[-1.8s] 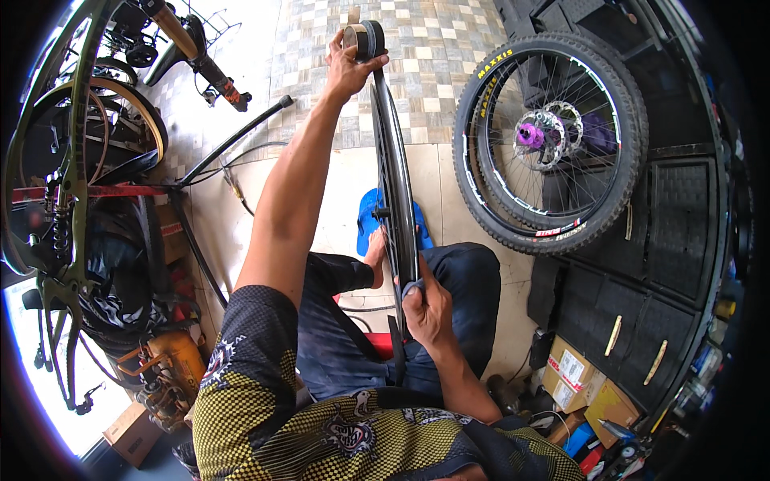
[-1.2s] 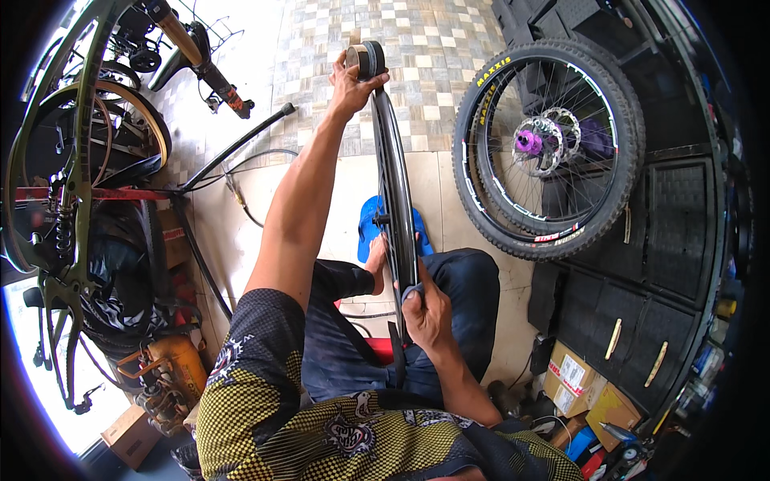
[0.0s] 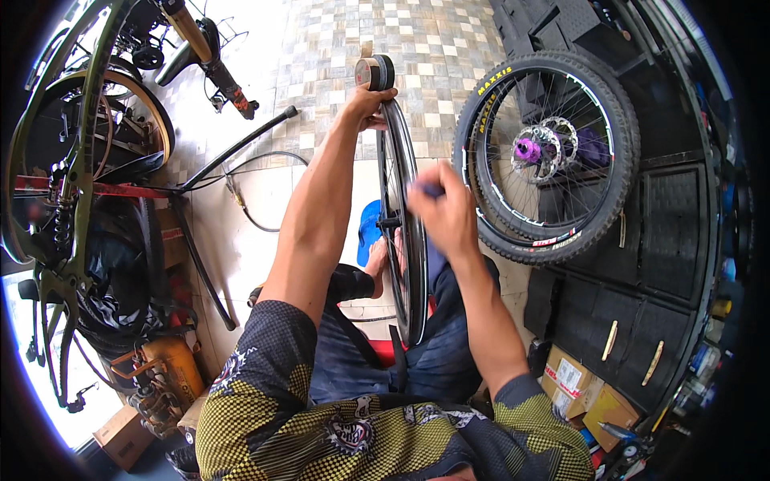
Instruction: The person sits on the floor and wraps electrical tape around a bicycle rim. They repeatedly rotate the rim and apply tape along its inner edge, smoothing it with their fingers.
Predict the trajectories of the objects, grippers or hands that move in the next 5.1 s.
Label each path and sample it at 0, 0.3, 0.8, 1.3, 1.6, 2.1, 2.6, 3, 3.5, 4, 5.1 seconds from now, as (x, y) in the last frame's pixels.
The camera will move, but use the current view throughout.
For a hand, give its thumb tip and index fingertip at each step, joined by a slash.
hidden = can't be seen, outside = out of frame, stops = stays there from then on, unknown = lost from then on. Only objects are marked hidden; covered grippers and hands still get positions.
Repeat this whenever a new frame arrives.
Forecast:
roll of black tape: (375, 73) (381, 71) (376, 75) (394, 110) (390, 192) (373, 224) (351, 37) outside (379, 9) (377, 26) (380, 59)
black bicycle wheel without tire: (403, 222) (406, 220) (404, 224) (413, 238) (407, 243) (399, 237) (399, 231) (406, 229) (404, 222) stops
small dark blue cloth: (431, 191) (423, 143) (438, 276) (436, 239) (429, 250) (411, 265) (410, 269) (417, 274) (420, 279) stops
left hand: (400, 91)/(390, 95) (401, 88)/(394, 93) (403, 88)/(393, 91) (427, 148)/(412, 134) (421, 221)/(412, 195) (390, 253)/(397, 213) outside/(369, 2) outside (403, 27)/(395, 15) (400, 49)/(393, 37) (403, 83)/(394, 72)
right hand: (410, 191)/(420, 185) (392, 104)/(400, 101) (417, 300)/(429, 296) (424, 237)/(436, 234) (415, 250)/(431, 228) (404, 268)/(417, 225) (404, 272)/(415, 230) (410, 274)/(423, 235) (415, 276)/(427, 237) (417, 277)/(429, 236) (418, 279)/(425, 243)

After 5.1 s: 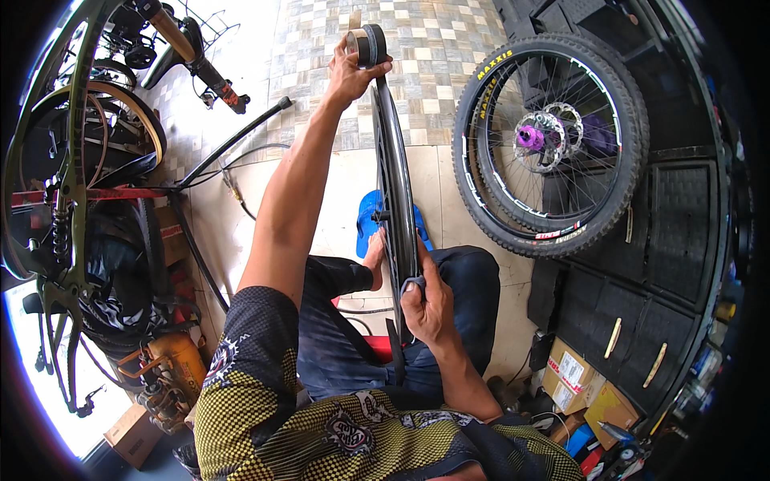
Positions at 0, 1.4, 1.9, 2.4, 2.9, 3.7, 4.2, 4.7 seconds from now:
roll of black tape: (367, 46) (365, 62) (363, 64) (374, 66) (376, 196) (333, 186) (395, 65) (383, 6)
black bicycle wheel without tire: (396, 216) (398, 215) (397, 214) (400, 223) (395, 244) (390, 235) (398, 238) (401, 231)
small dark blue cloth: (413, 284) (422, 174) (411, 162) (432, 288) (418, 255) (400, 271) (412, 275) (417, 277)
left hand: (392, 70)/(383, 59) (393, 77)/(386, 86) (391, 76)/(384, 85) (409, 92)/(400, 90) (411, 229)/(409, 208) (377, 229)/(368, 171) (392, 43)/(409, 38) (414, 43)/(398, 26)
right hand: (410, 281)/(418, 241) (386, 114)/(391, 111) (388, 124)/(390, 119) (418, 282)/(420, 274) (404, 254)/(424, 225) (395, 274)/(404, 234) (406, 274)/(419, 235) (409, 277)/(423, 236)

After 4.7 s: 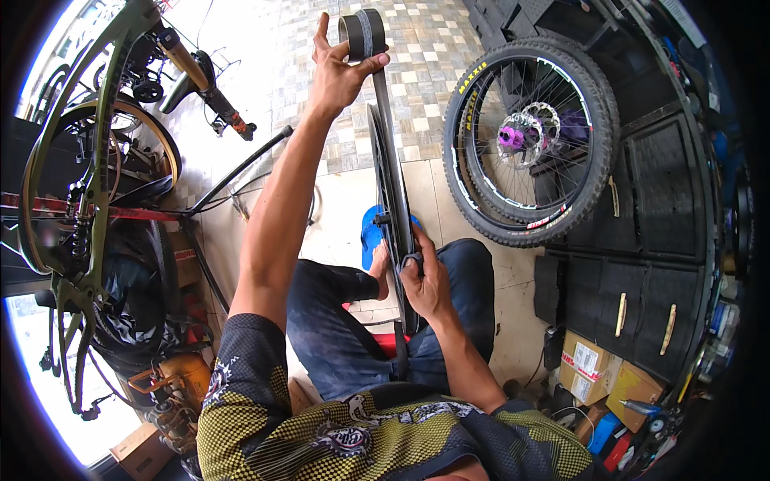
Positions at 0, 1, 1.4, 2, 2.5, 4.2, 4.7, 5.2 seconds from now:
roll of black tape: (362, 35) (361, 66) (362, 75) (360, 83) (358, 84) (358, 88) (360, 85) (362, 96)
small dark blue cloth: (411, 260) (410, 262) (410, 262) (409, 262) (406, 261) (407, 167) (427, 275) (421, 259)
left hand: (389, 62)/(376, 50) (386, 88)/(370, 81) (387, 96)/(370, 93) (385, 103)/(369, 97) (380, 107)/(367, 99) (381, 108)/(374, 103) (385, 104)/(377, 101) (389, 119)/(378, 117)
right hand: (404, 258)/(414, 224) (406, 261)/(414, 226) (406, 262)/(413, 227) (405, 262)/(412, 227) (403, 261)/(410, 227) (376, 118)/(380, 115) (411, 301)/(416, 301) (407, 251)/(412, 249)

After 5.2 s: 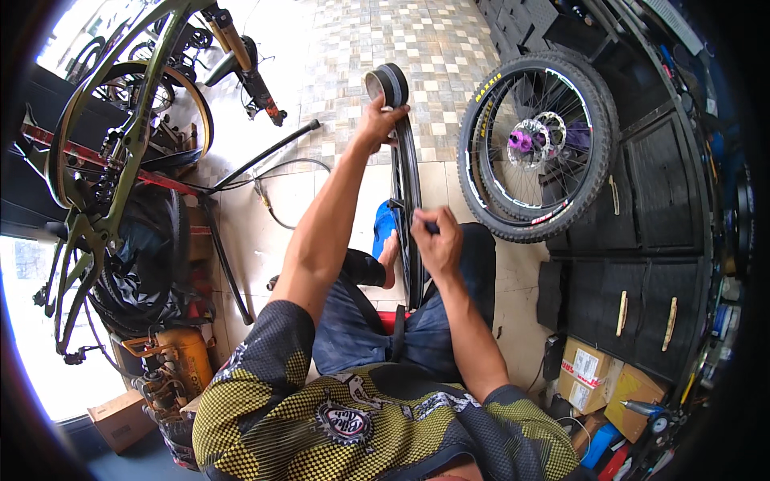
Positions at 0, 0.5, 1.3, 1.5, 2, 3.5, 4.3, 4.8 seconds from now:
roll of black tape: (387, 87) (399, 159) (383, 72) (369, 28) (379, 19) (386, 59) (387, 72) (388, 77)
black bicycle wheel without tire: (407, 207) (406, 205) (406, 199) (406, 198) (406, 191) (407, 189) stops
small dark blue cloth: (430, 226) (421, 217) (418, 230) (417, 233) stops
left hand: (410, 108)/(400, 106) (414, 184)/(411, 174) (379, 49)/(398, 56) (366, 2)/(384, 8) (401, 35)/(395, 28) (406, 78)/(395, 70) (408, 89)/(394, 86) (407, 94)/(391, 90)
right hand: (417, 218)/(422, 216) (413, 215)/(422, 190) (413, 229)/(417, 213) (413, 230)/(418, 215) (416, 231)/(420, 212) (416, 237)/(421, 219) (417, 234)/(421, 216) (418, 232)/(424, 210)

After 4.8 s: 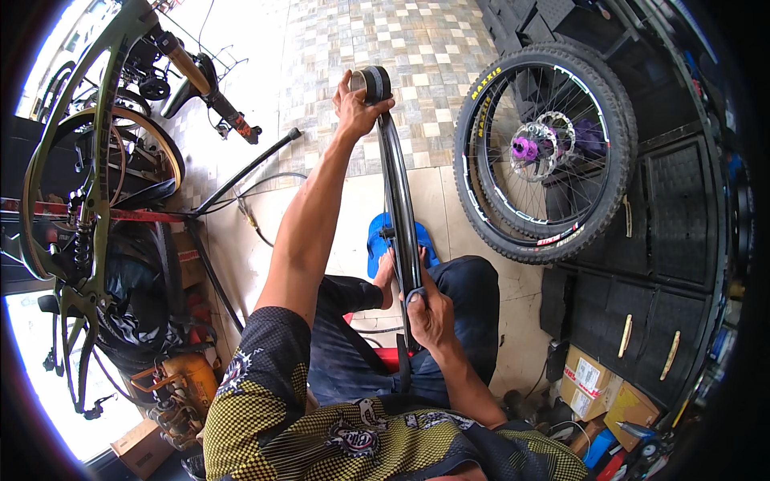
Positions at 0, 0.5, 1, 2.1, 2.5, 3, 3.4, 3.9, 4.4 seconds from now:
roll of black tape: (371, 85) (373, 88) (372, 89) (373, 89) (379, 93) (390, 189) (360, 214) (365, 108) (349, 23)
black bicycle wheel without tire: (401, 232) (402, 233) (402, 232) (406, 232) (406, 235) (402, 252) (399, 243) (397, 241) (398, 235)
small dark blue cloth: (415, 293) (416, 293) (425, 294) (416, 173) (431, 293) (424, 250) (411, 247) (409, 255) (415, 258)
left hand: (394, 106)/(375, 100) (395, 109)/(381, 102) (398, 106)/(389, 111) (398, 107)/(390, 110) (404, 118)/(395, 115) (414, 220)/(405, 203) (387, 239)/(389, 220) (358, 73)/(382, 79) (359, 24)/(341, 15)
right hand: (414, 295)/(420, 257) (415, 293)/(420, 256) (415, 288)/(432, 250) (404, 174)/(414, 156) (418, 289)/(445, 260) (412, 251)/(421, 224) (405, 251)/(410, 226) (406, 257)/(410, 227) (408, 261)/(416, 230)

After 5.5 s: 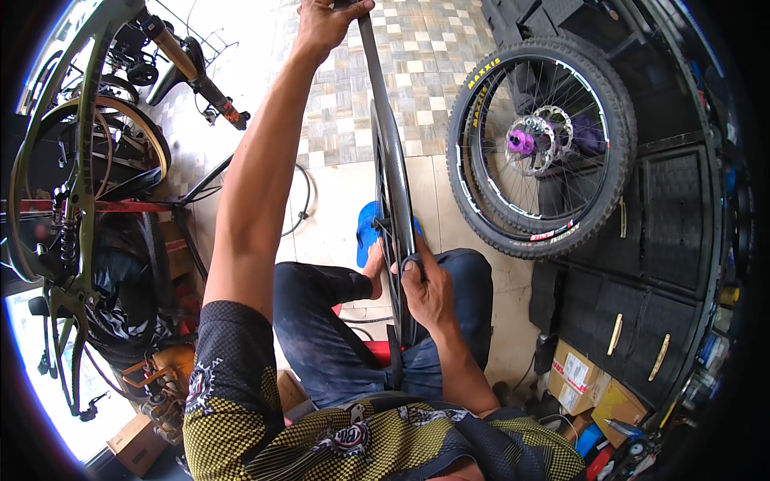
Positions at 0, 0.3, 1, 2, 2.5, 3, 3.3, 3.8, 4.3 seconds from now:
roll of black tape: (350, 2) (362, 9) (368, 26) (371, 57) (373, 68) (373, 75) (365, 76) (368, 75) (377, 79)
small dark blue cloth: (410, 261) (412, 262) (413, 265) (414, 266) (414, 266) (413, 266) (408, 266) (415, 293) (419, 186)
left hand: (366, 7)/outside (375, 18)/(367, 8) (386, 46)/(367, 34) (391, 77)/(377, 69) (392, 87)/(379, 79) (392, 94)/(378, 85) (381, 94)/(372, 93) (388, 93)/(380, 93) (398, 107)/(387, 98)
right hand: (406, 261)/(413, 226) (407, 262)/(415, 229) (408, 264)/(414, 232) (411, 265)/(415, 232) (410, 267)/(415, 233) (409, 266)/(414, 235) (404, 267)/(408, 236) (403, 291)/(419, 250) (386, 118)/(413, 98)

